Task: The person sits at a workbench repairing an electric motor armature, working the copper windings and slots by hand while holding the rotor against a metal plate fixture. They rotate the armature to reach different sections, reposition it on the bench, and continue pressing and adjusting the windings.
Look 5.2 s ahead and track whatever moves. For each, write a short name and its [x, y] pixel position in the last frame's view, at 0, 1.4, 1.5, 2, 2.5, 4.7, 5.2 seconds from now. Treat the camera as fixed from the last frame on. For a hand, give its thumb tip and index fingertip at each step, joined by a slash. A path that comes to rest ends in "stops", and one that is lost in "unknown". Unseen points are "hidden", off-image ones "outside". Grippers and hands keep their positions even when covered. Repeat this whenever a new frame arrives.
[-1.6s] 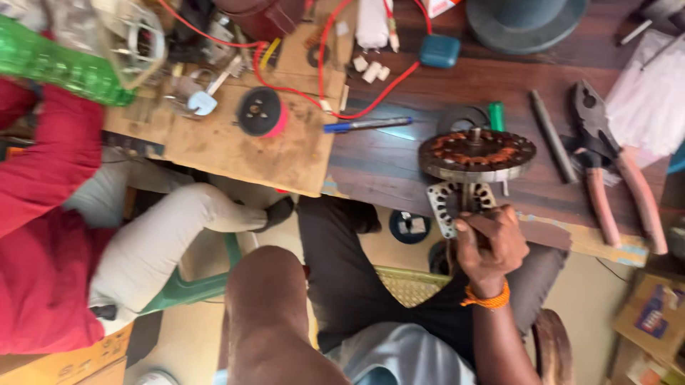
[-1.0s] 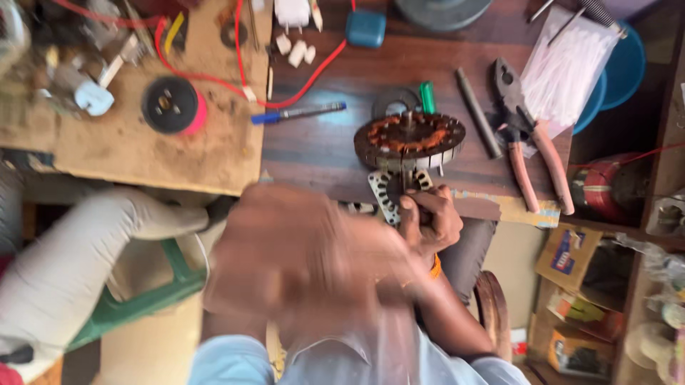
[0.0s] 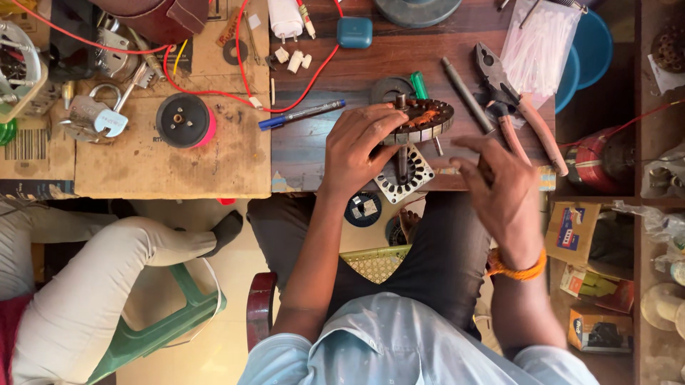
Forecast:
motor armature with copper windings: [405, 121] [398, 112] [397, 109] [401, 109] [402, 112] [391, 120] [382, 133]
left hand: [401, 145]/[402, 117] [399, 100]/[385, 65] [406, 98]/[396, 60] [389, 101]/[397, 98] [401, 141]/[397, 109] unknown
right hand: [456, 165]/[461, 143] [413, 61]/[431, 56] [418, 59]/[435, 54] [400, 146]/[406, 137] [409, 167]/[404, 163] [440, 100]/[437, 106] [428, 113]/[423, 120]

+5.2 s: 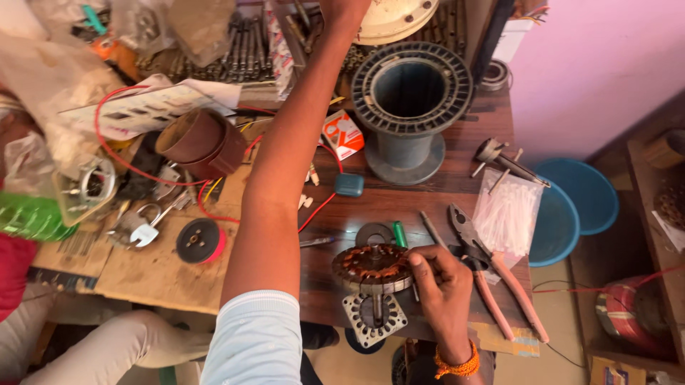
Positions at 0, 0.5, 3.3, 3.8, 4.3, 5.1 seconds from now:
motor armature with copper windings: [374, 267] [372, 264] hidden [400, 241] [376, 251] [383, 245]

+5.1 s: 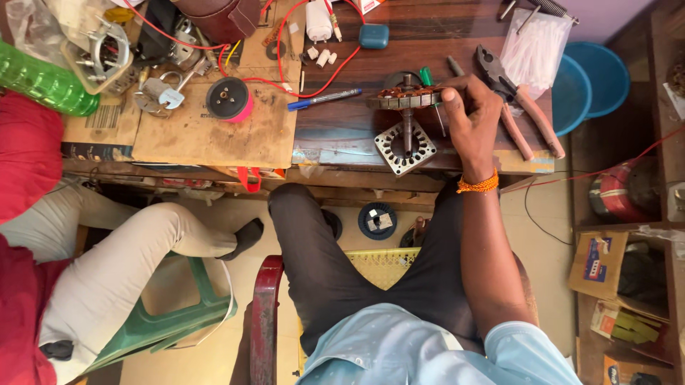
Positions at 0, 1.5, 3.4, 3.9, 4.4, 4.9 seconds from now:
motor armature with copper windings: [408, 97] [428, 102] hidden hidden hidden hidden
left hand: [294, 285]/[298, 292] [342, 216]/[355, 220] [328, 219]/[340, 211] [222, 243]/[250, 227] [193, 255]/[213, 250] [235, 208]/[258, 207]
right hand: [444, 86]/[447, 93] [487, 138]/[481, 142] unknown

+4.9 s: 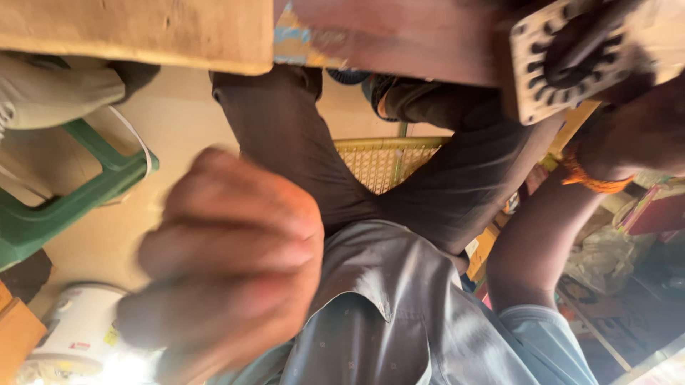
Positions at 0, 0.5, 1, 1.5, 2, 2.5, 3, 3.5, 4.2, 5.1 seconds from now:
left hand: [215, 342]/[260, 278] [618, 55]/outside outside outside outside outside outside outside outside outside
right hand: [666, 57]/[647, 64] [661, 84]/[618, 63] [569, 27]/[579, 32] outside outside outside outside [552, 5]/outside outside outside

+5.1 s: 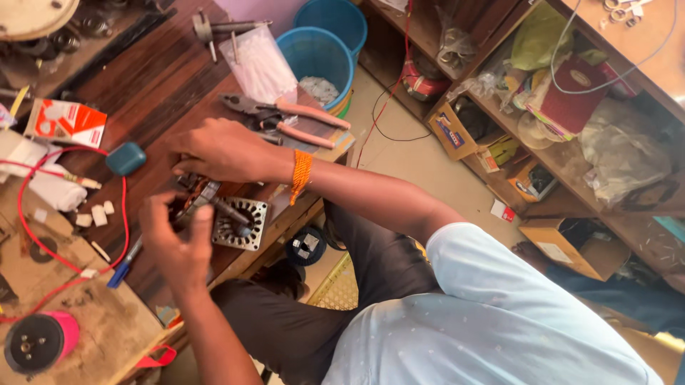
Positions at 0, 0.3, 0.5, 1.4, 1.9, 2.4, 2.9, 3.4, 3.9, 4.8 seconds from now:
motor armature with copper windings: [196, 200] [188, 194] [194, 191] [219, 175] [212, 184] [217, 184] [218, 185] [218, 181] [214, 186] [225, 176]
left hand: [202, 203]/[183, 201] [182, 180]/[180, 168] [189, 191]/[187, 177] [208, 172]/[211, 169] [238, 192]/[201, 182] [234, 194]/[205, 186] [223, 166]/[188, 160] [207, 183]/[207, 177] [238, 192]/[200, 183] [219, 154]/[209, 146]
right hand: [177, 170]/[177, 156] [165, 170]/[164, 155] [192, 191]/[187, 175] [242, 202]/[237, 197] [275, 192]/[269, 191] [237, 170]/[240, 168] [196, 138]/[201, 135] [234, 200]/[231, 194] [275, 185]/[271, 183] [201, 138]/[204, 132]

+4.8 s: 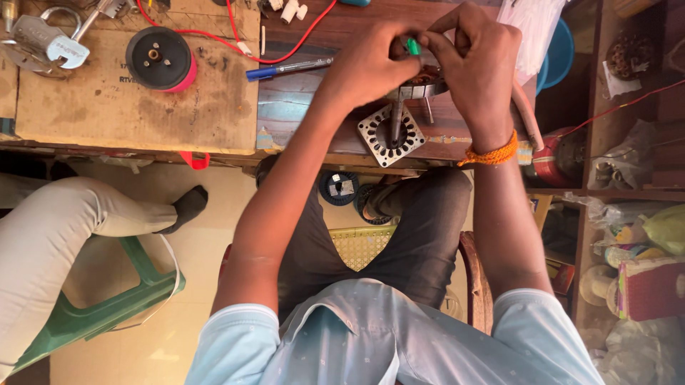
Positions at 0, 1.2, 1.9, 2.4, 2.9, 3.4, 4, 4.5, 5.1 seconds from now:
left hand: [422, 61]/[416, 46] [405, 41]/[397, 69] [400, 105]/[403, 69] [418, 95]/[397, 70] [397, 72]/[402, 66] [407, 109]/[406, 69] [396, 104]/[405, 67] [424, 69]/[410, 29] [398, 69]/[405, 60]
right hand: [427, 35]/[438, 33] [396, 131]/[400, 129] [449, 100]/[454, 100] [428, 40]/[439, 41] [406, 94]/[415, 86] [415, 130]/[414, 126] [434, 81]/[437, 81] [428, 29]/[435, 25] [398, 119]/[403, 114]

